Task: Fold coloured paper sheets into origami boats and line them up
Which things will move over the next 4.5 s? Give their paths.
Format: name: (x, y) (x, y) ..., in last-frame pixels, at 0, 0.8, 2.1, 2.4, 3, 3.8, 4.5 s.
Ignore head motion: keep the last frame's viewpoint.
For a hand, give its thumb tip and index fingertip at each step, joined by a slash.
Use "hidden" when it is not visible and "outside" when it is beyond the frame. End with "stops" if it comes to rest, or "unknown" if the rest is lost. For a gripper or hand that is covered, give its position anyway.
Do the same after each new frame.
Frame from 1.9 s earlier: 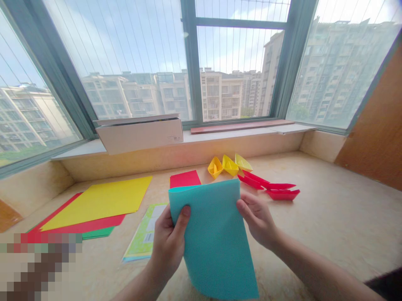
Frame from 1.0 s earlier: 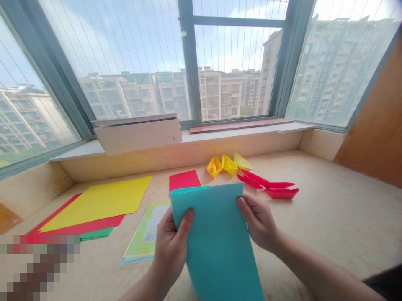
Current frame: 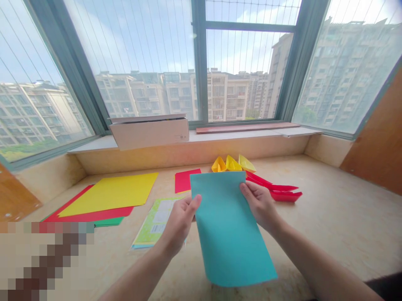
turquoise paper sheet: (229, 227) (233, 204) (213, 200) (214, 214) (220, 238) (227, 223) (227, 241)
left hand: (205, 199)/(206, 211) (220, 212)/(226, 223) (201, 197)/(203, 210) (193, 194)/(190, 212) (189, 192)/(187, 208) (201, 200)/(190, 218) (192, 194)/(185, 216)
right hand: (240, 186)/(242, 198) (253, 176)/(246, 180) (235, 193)/(233, 209) (233, 196)/(237, 211) (233, 196)/(243, 211) (241, 187)/(247, 203) (236, 201)/(240, 213)

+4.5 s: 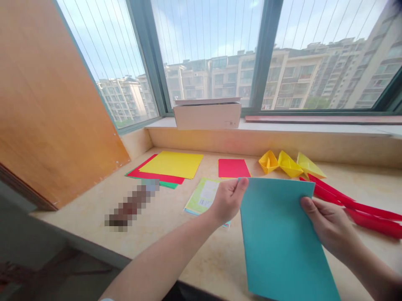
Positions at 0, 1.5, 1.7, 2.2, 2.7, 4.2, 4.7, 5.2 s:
turquoise paper sheet: (283, 238) (295, 198) (286, 205) (280, 217) (273, 202) (276, 233) (276, 235) (282, 228)
left hand: (248, 178)/(236, 197) (267, 201)/(261, 226) (265, 200)/(259, 226) (259, 187)/(259, 206) (242, 172)/(262, 189) (265, 194)/(252, 213) (267, 198)/(260, 216) (277, 208)/(260, 221)
right hand: (300, 200)/(300, 215) (329, 182)/(310, 184) (320, 182)/(302, 187) (298, 204)/(283, 191) (287, 214)/(269, 199) (297, 200)/(293, 216) (299, 200)/(289, 216) (301, 195)/(305, 217)

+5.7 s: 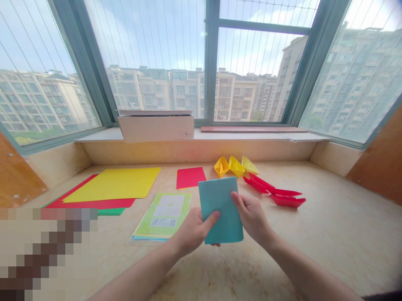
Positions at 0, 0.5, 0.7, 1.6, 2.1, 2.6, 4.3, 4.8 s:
turquoise paper sheet: (221, 211) (209, 196) (209, 196) (220, 204) (227, 217) (229, 222) (212, 198) (226, 223)
left hand: (221, 208)/(221, 222) (213, 198)/(214, 215) (215, 201)/(217, 215) (222, 225)/(212, 234) (225, 238)/(216, 238) (225, 244)/(215, 248) (219, 209)/(222, 212) (227, 239)/(232, 235)
right hand: (232, 194)/(237, 213) (227, 199)/(228, 226) (227, 201)/(223, 224) (236, 200)/(236, 217) (248, 193)/(248, 212) (252, 193)/(258, 215) (229, 212)/(237, 243) (241, 202)/(243, 230)

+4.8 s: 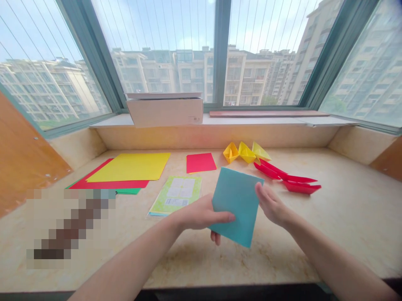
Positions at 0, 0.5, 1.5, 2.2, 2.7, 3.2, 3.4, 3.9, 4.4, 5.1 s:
turquoise paper sheet: (236, 204) (237, 210) (232, 206) (230, 190) (237, 200) (231, 185) (235, 182) (223, 186) (220, 184) (237, 176)
left hand: (238, 219)/(242, 215) (239, 225)/(238, 225) (236, 210)/(237, 207) (230, 206)/(230, 205) (227, 204)/(229, 203) (209, 174)/(211, 180) (203, 169)/(209, 165) (197, 165)/(211, 168) (190, 164)/(206, 167) (219, 189)/(216, 171)
right hand: (252, 185)/(253, 211) (259, 181)/(255, 210) (250, 208)/(242, 205) (253, 208)/(240, 203) (250, 204)/(240, 204) (248, 184)/(247, 173) (251, 174)/(247, 173) (246, 191)/(236, 175) (243, 184)/(231, 179) (258, 167)/(248, 161)

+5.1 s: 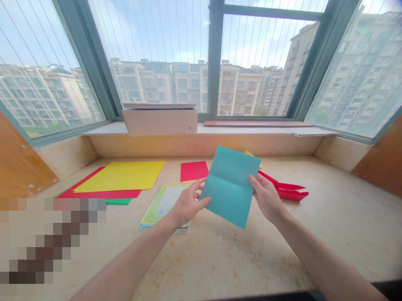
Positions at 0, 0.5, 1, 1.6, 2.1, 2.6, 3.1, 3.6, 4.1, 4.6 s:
turquoise paper sheet: (230, 185) (223, 189) (222, 209) (222, 213) (223, 216) (219, 220) (218, 220) (218, 220) (230, 217) (234, 203)
left hand: (213, 198)/(210, 180) (202, 184)/(199, 175) (203, 190)/(205, 191) (215, 209)/(218, 206) (216, 214)/(222, 205) (209, 203)/(218, 193) (212, 205)/(221, 199) (209, 206)/(222, 199) (212, 209)/(220, 209) (222, 210)/(226, 212)
right hand: (249, 175)/(241, 170) (240, 187)/(237, 190) (247, 188)/(235, 188) (237, 195)/(229, 188) (233, 205)/(225, 200) (235, 211)/(218, 210) (233, 212)/(219, 211) (236, 232)/(226, 216) (242, 210)/(241, 212) (241, 232)/(229, 213)

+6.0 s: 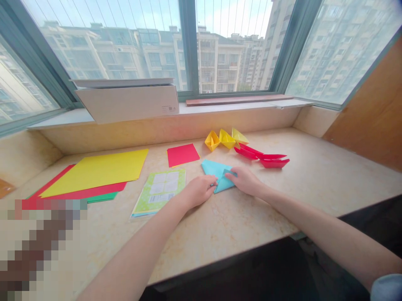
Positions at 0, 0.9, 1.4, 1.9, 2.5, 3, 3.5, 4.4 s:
left hand: (215, 188)/(219, 189) (219, 188)/(223, 187) (220, 188)/(221, 189) (221, 185)/(223, 184) (219, 185)/(223, 181) (223, 186)/(224, 182) (220, 190)/(223, 182) (217, 180)/(219, 170)
right hand: (226, 174)/(232, 181) (227, 174)/(227, 172) (226, 170)/(226, 172) (232, 167)/(224, 165) (253, 187)/(237, 185) (239, 185)/(242, 188) (229, 171)/(231, 172) (228, 173)/(233, 174)

